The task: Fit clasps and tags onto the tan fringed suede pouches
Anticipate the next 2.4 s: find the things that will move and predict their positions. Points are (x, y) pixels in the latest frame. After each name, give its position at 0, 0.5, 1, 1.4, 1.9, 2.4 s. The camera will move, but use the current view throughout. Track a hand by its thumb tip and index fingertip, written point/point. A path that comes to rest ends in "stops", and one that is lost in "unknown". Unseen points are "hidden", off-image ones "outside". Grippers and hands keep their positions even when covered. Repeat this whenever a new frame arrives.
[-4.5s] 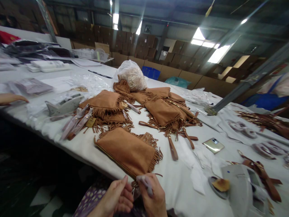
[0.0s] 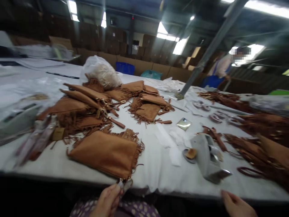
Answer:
left hand: (121, 182)/(121, 194) (118, 186)/(121, 192) (118, 181)/(119, 192) (115, 176)/(117, 191) (113, 175)/(114, 194) (107, 178)/(111, 191)
right hand: (223, 188)/(223, 194) (121, 183)/(123, 194) (119, 180)/(123, 189) (124, 183)/(123, 182) (116, 186)/(107, 175) (123, 175)/(118, 158)

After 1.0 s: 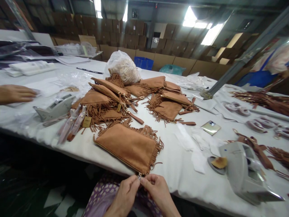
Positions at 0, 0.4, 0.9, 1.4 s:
left hand: (140, 177)/(141, 187) (137, 171)/(138, 185) (135, 169)/(136, 188) (130, 171)/(134, 184)
right hand: (141, 176)/(144, 185) (145, 180)/(144, 178) (139, 181)/(132, 169) (145, 172)/(142, 154)

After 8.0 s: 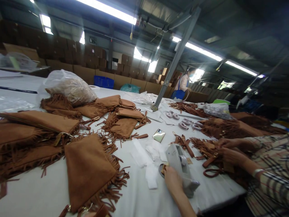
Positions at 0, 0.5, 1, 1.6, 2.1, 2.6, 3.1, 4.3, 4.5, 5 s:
long white tissue paper strip: (139, 154) (140, 153) (129, 172) (103, 186) (101, 209) (119, 179) (112, 172) (108, 202) outside outside
right hand: (165, 168)/(165, 171) (149, 158)/(150, 163) (125, 160)/(125, 164) (100, 210)/(97, 211) outside (106, 187)/(104, 188) (98, 180)/(98, 181) unknown

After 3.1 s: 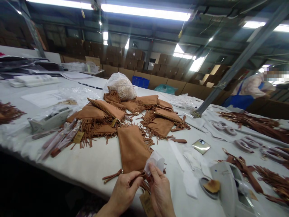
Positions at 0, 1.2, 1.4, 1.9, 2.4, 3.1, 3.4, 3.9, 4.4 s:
long white tissue paper strip: (154, 163) (150, 186) (142, 199) (105, 212) (100, 211) (103, 216) (108, 201) (118, 191) (115, 196)
left hand: (142, 177)/(147, 175) (132, 187)/(133, 190) (130, 182)/(131, 186) (109, 205)/(106, 216) (104, 197)/outside (112, 197)/(108, 209) (115, 185)/(111, 201) (123, 174)/(122, 184) (123, 170)/(123, 180)

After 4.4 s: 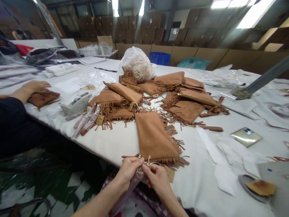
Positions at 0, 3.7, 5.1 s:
long white tissue paper strip: (137, 177) hidden (134, 188)
right hand: (143, 163)/(146, 174) outside (139, 174)/(143, 185)

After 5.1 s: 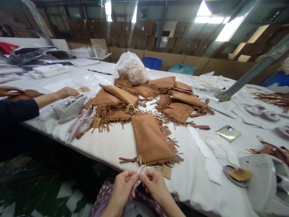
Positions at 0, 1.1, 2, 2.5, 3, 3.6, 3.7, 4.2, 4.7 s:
tan fringed suede pouch with strap and tag: (151, 140) (151, 140) (151, 140) (155, 140) (154, 144) stops
long white tissue paper strip: (135, 186) (139, 177) hidden hidden hidden hidden hidden hidden hidden
small white tissue paper piece: hidden hidden hidden hidden hidden (219, 175) (217, 175) (209, 167) (221, 175)
left hand: (139, 173)/(140, 177) (139, 173)/(133, 174) (126, 168)/(127, 165) (158, 164)/(163, 158) (156, 165)/(157, 165) (157, 163)/(157, 165) (157, 163)/(158, 166) stops
right hand: (139, 172)/(143, 183) (143, 173)/(148, 163) (133, 158)/(131, 160) (159, 157)/(157, 158) (207, 167)/(201, 170) (223, 170)/(222, 170) (222, 169)/(220, 167) (215, 166)/(210, 165) (229, 170)/(223, 167)

